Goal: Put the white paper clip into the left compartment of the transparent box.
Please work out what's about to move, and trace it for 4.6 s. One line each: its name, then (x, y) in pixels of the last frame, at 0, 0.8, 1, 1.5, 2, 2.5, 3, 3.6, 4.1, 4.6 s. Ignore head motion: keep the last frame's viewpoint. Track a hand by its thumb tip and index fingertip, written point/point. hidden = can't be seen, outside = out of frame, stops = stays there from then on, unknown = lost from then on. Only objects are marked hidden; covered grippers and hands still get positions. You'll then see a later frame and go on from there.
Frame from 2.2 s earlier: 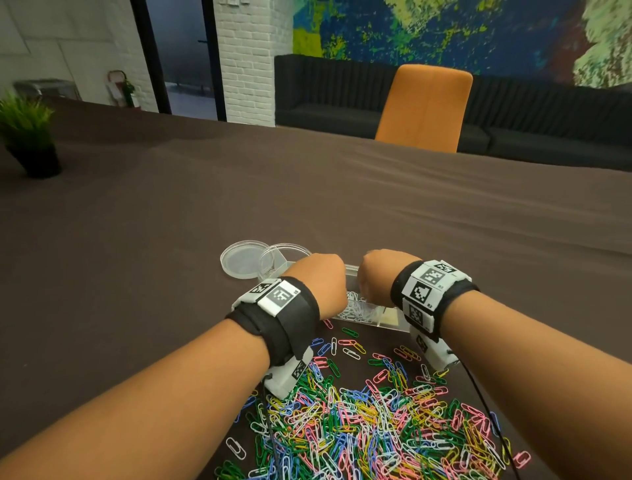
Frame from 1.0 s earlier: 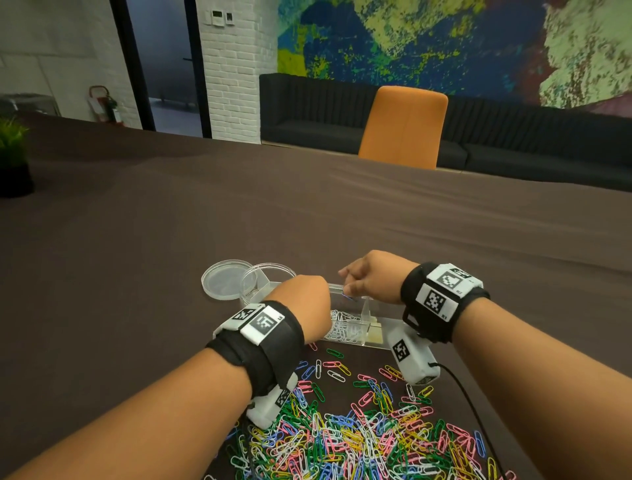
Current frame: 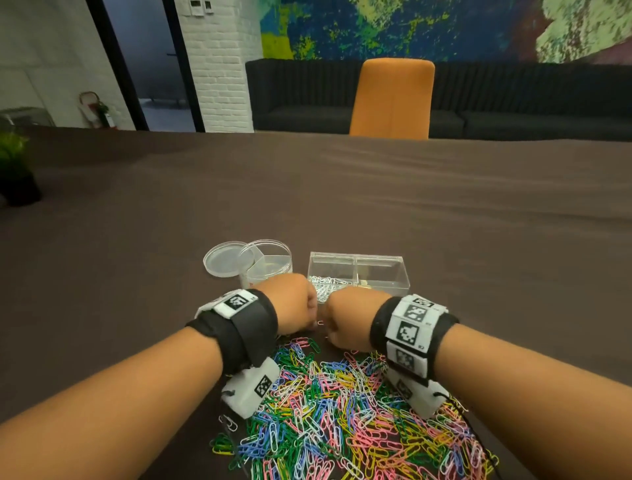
small bunch of white paper clips: hidden hidden hidden hidden (285, 331) (280, 326) (274, 320) hidden hidden hidden
small bunch of white paper clips: hidden hidden hidden hidden hidden hidden (406, 312) (346, 248) hidden hidden
left hand: (311, 318)/(308, 320) (290, 339)/(288, 333) (273, 325)/(269, 328) (298, 338)/(293, 341) (285, 324)/(299, 325) (294, 351)/(294, 344) (287, 312)/(287, 309) (334, 241)/(342, 241) (350, 358)/(344, 353) (353, 367)/(346, 360)
right hand: (330, 330)/(332, 333) (394, 336)/(405, 333) (400, 313)/(414, 321) (376, 333)/(383, 340) (359, 363)/(364, 363) (384, 338)/(391, 336) (396, 299)/(389, 300) (334, 230)/(336, 238) (391, 351)/(396, 347) (401, 334)/(392, 331)

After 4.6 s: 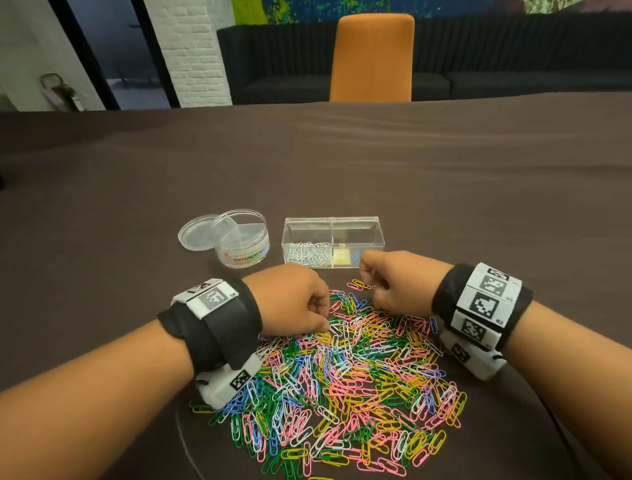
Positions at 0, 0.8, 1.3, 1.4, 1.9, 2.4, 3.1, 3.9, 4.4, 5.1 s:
left hand: (330, 324)/(323, 318) (339, 330)/(341, 322) (338, 326)/(341, 315) (333, 318)/(335, 319) (313, 294)/(319, 280) (326, 327)/(325, 314) (298, 273)/(304, 263) (322, 317)/(317, 316) (327, 320)/(319, 322) (309, 222)/(314, 226)
right hand: (376, 289)/(367, 287) (361, 315)/(360, 313) (355, 320)/(362, 313) (358, 324)/(363, 316) (370, 295)/(375, 295) (368, 296)/(370, 300) (385, 293)/(368, 288) (351, 314)/(353, 312) (361, 249)/(357, 231) (333, 208)/(326, 207)

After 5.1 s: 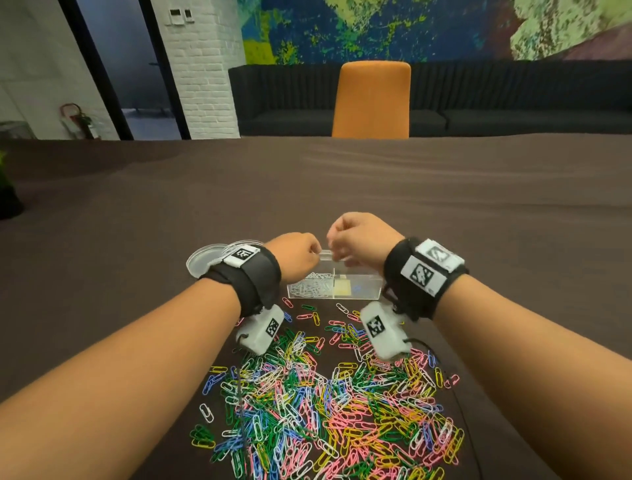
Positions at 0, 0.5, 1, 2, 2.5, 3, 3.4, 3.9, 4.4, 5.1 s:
white paper clip: hidden hidden hidden hidden hidden (260, 313) (266, 319) (274, 328) (281, 275) hidden
left hand: (312, 254)/(317, 258) (302, 347)/(286, 336) (278, 323)/(279, 325) (264, 321)/(273, 325) (277, 319)/(269, 322) (250, 326)/(267, 321) (272, 350)/(282, 341) (271, 332)/(270, 329) (276, 281)/(275, 282) (316, 249)/(322, 251)
right hand: (334, 243)/(328, 242) (342, 299)/(348, 304) (317, 306)/(310, 314) (312, 322)/(316, 321) (312, 335)/(307, 331) (318, 304)/(304, 303) (306, 343)/(304, 343) (305, 336)/(306, 338) (313, 302)/(313, 303) (335, 240)/(317, 236)

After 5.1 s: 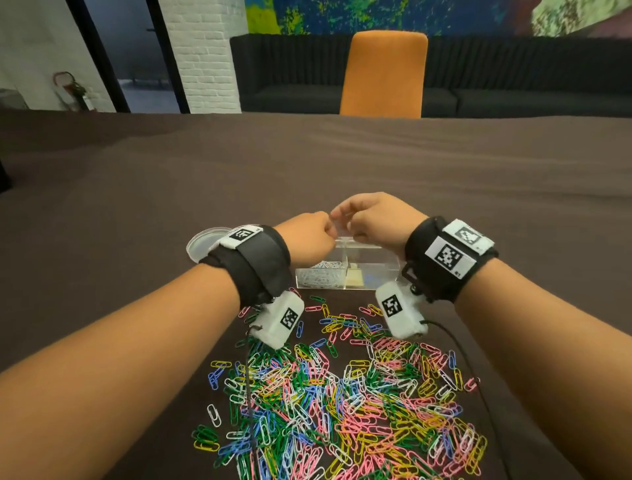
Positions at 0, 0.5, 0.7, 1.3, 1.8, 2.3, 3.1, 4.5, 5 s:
left hand: (328, 238)/(335, 239) (366, 344)/(362, 340) (355, 338)/(351, 337) (368, 337)/(363, 341) (383, 315)/(376, 327) (380, 329)/(373, 334) (366, 299)/(367, 296) (371, 366)/(373, 354) (378, 364)/(379, 357)
right hand: (350, 229)/(330, 223) (425, 343)/(401, 340) (410, 345)/(379, 343) (412, 339)/(416, 342) (422, 326)/(415, 326) (414, 323)/(409, 316) (441, 311)/(427, 304) (393, 346)/(397, 350) (405, 336)/(408, 337)

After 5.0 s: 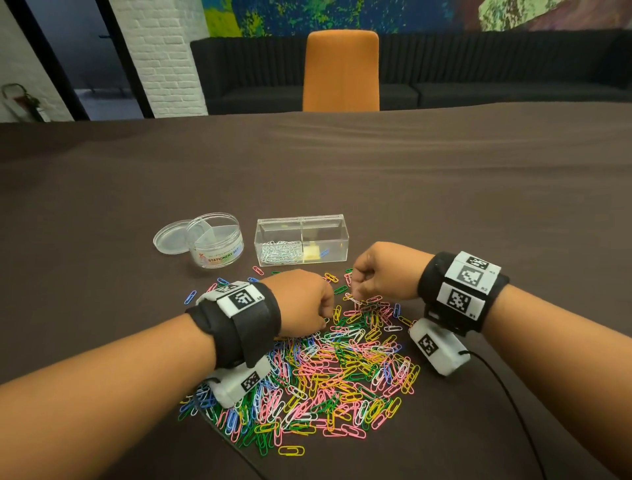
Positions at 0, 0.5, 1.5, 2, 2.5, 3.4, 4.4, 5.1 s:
white paper clip: hidden hidden hidden hidden hidden hidden (394, 327) (390, 276)
left hand: (329, 319)/(330, 313) (324, 304)/(317, 298) (324, 301)/(323, 302) (329, 316)/(315, 318) (314, 308)/(302, 314) (348, 320)/(347, 324) (365, 317)/(357, 325) (340, 286)/(340, 297)
right hand: (351, 292)/(354, 293) (348, 299)/(365, 298) (342, 308)/(343, 307) (359, 284)/(366, 291) (359, 319)/(355, 318) (352, 314)/(356, 303) (386, 321)/(399, 317) (401, 288)/(394, 279)

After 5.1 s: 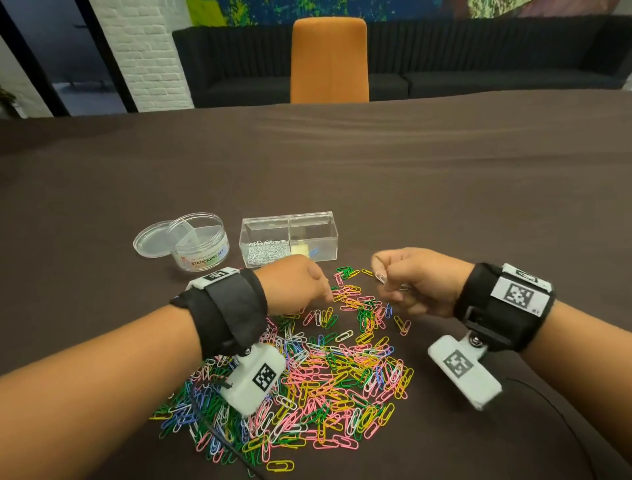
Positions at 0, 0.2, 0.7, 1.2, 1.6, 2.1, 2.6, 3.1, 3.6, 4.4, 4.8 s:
white paper clip: (380, 277) (367, 268) (352, 260) (337, 251) hidden hidden hidden hidden hidden hidden hidden
white paper clip: (344, 336) (344, 336) (340, 337) (323, 265) (290, 238) (253, 207) hidden hidden hidden hidden hidden
small bunch of white paper clips: hidden hidden hidden (219, 238) (243, 216) hidden hidden hidden hidden hidden hidden
white paper clip: hidden hidden hidden hidden hidden hidden hidden hidden (209, 282) (224, 280) hidden
left hand: (329, 287)/(330, 298) (326, 307)/(315, 305) (322, 312)/(306, 308) (242, 236)/(233, 233) (254, 198)/(258, 198) (229, 210)/(239, 204) (175, 319)/(177, 316) (205, 323)/(183, 327) (176, 322)/(189, 316) (176, 342)/(180, 333) (167, 389)/(168, 371)
right hand: (392, 289)/(384, 280) (378, 277)/(358, 276) (344, 339)/(348, 330) (328, 272)/(333, 268) (267, 203)/(263, 201) (258, 207)/(262, 206) (264, 255)/(256, 256) (236, 306)/(241, 301) (248, 292)/(210, 286) (235, 277)/(225, 277) (241, 307)/(239, 312)

